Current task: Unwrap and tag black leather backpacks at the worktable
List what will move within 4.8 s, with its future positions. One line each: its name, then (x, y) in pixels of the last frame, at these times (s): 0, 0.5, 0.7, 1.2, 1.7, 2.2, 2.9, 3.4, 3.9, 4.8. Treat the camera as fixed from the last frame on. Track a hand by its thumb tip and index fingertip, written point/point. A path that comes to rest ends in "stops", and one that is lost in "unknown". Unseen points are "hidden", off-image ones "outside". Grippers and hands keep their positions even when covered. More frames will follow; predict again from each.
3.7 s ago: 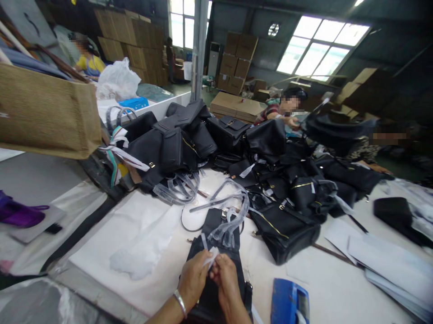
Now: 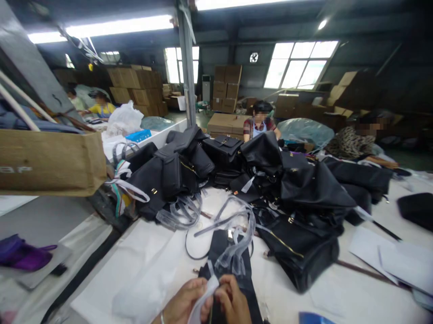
black leather backpack: (229, 286) (227, 287) outside outside outside outside outside outside outside outside
white wrapping paper: (205, 298) (214, 302) (206, 318) (204, 310) (205, 310) (211, 317) (212, 316) (212, 316) (211, 315) (205, 311)
left hand: (209, 288)/(210, 294) (220, 303)/(218, 303) (211, 308)/(214, 314) (202, 310)/(210, 316) outside/(215, 323) outside outside outside outside (205, 314)/(205, 318)
right hand: (218, 291)/(219, 289) (216, 294)/(213, 288) (218, 291)/(215, 284) outside/(207, 318) outside outside outside outside outside (212, 315)/(220, 292)

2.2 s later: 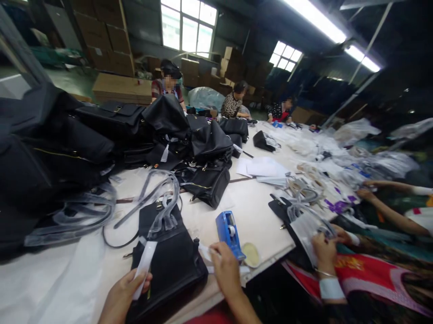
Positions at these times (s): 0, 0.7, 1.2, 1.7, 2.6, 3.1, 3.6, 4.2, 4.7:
black leather backpack: (168, 261) (171, 259) (169, 259) (166, 264) (156, 263) (160, 257) (161, 249) (159, 261) (163, 258)
white wrapping paper: (145, 267) (145, 266) (145, 267) (145, 265) (140, 269) (134, 274) (138, 274) (131, 271) (132, 270)
left hand: (150, 270)/(151, 273) (151, 273)/(151, 273) (151, 271)/(152, 272) (146, 269)/(148, 276) (133, 270)/(138, 273) (130, 265)/(135, 272) (140, 267)/(141, 279) (129, 265)/(130, 272) (131, 263)/(139, 266)
right hand: (213, 253)/(211, 253) (243, 258)/(243, 267) (242, 262)/(243, 270) (214, 273)/(213, 277) (146, 265)/(150, 246) (135, 269)/(135, 254) (145, 273)/(138, 268) (177, 236)/(174, 219) (198, 244)/(193, 242)

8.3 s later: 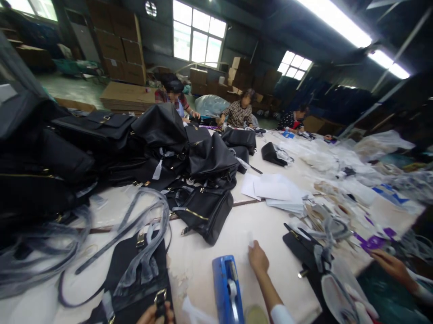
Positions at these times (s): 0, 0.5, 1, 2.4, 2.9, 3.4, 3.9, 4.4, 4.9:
white wrapping paper: (249, 241) (181, 312) outside outside outside outside outside outside outside
right hand: (253, 246)/(254, 243) (189, 304)/(189, 286) outside/(162, 314) (181, 323)/(178, 323) (186, 323)/(182, 321) (185, 322)/(182, 318) outside/(180, 304) outside/(181, 310) (189, 314)/(186, 313)

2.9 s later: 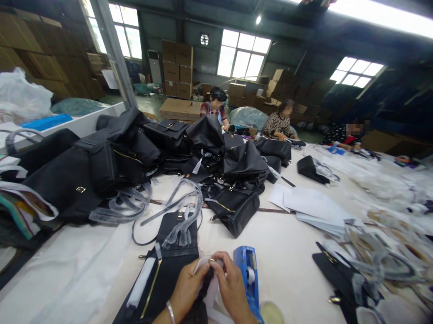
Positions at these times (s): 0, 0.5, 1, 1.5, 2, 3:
left hand: (209, 264)/(215, 265) (212, 268)/(216, 257) (209, 266)/(212, 257) (214, 266)/(219, 262) (216, 266)/(223, 264) (222, 268)/(225, 263)

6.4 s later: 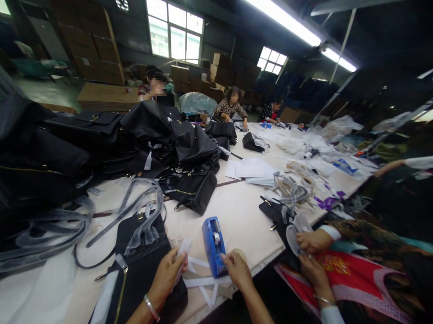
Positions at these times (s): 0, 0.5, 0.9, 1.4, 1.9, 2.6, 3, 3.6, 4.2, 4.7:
black leather backpack: (139, 277) (137, 283) (139, 281) (136, 275) (135, 272) (139, 264) (138, 271) (135, 280) (135, 279) (143, 259)
white wrapping paper: (181, 259) (179, 264) (180, 261) (176, 261) (174, 259) (172, 260) (181, 247) (179, 258) (178, 254) (178, 254)
left hand: (188, 252)/(187, 260) (186, 254)/(186, 263) (186, 251)/(186, 261) (183, 248)/(183, 257) (183, 248)/(187, 253) (176, 242)/(182, 247) (187, 248)/(189, 255) (177, 256)/(185, 262) (177, 256)/(187, 253) (182, 252)/(189, 253)
right hand: (227, 255)/(227, 260) (227, 266)/(228, 275) (226, 271)/(228, 278) (226, 274)/(225, 280) (187, 244)/(183, 248) (186, 240)/(187, 238) (181, 243)/(179, 239) (188, 252)/(186, 250) (182, 261)/(182, 262) (191, 262)/(185, 252)

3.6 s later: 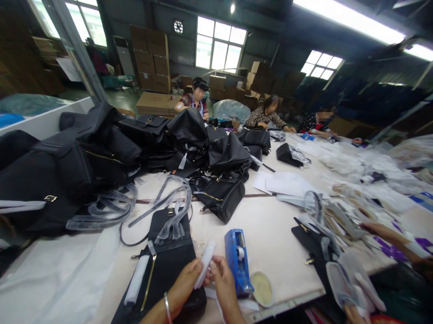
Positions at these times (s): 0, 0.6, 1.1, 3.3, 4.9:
black leather backpack: (165, 272) (165, 270) (174, 255) (176, 248) (169, 262)
left hand: (204, 261)/(210, 270) (205, 261)/(212, 261) (210, 259)/(215, 261) (208, 263)/(205, 269) (202, 253)/(205, 261)
right hand: (214, 260)/(211, 257) (207, 268)/(206, 269) (216, 273)/(211, 260) (251, 307)/(253, 316) (207, 261)/(209, 249)

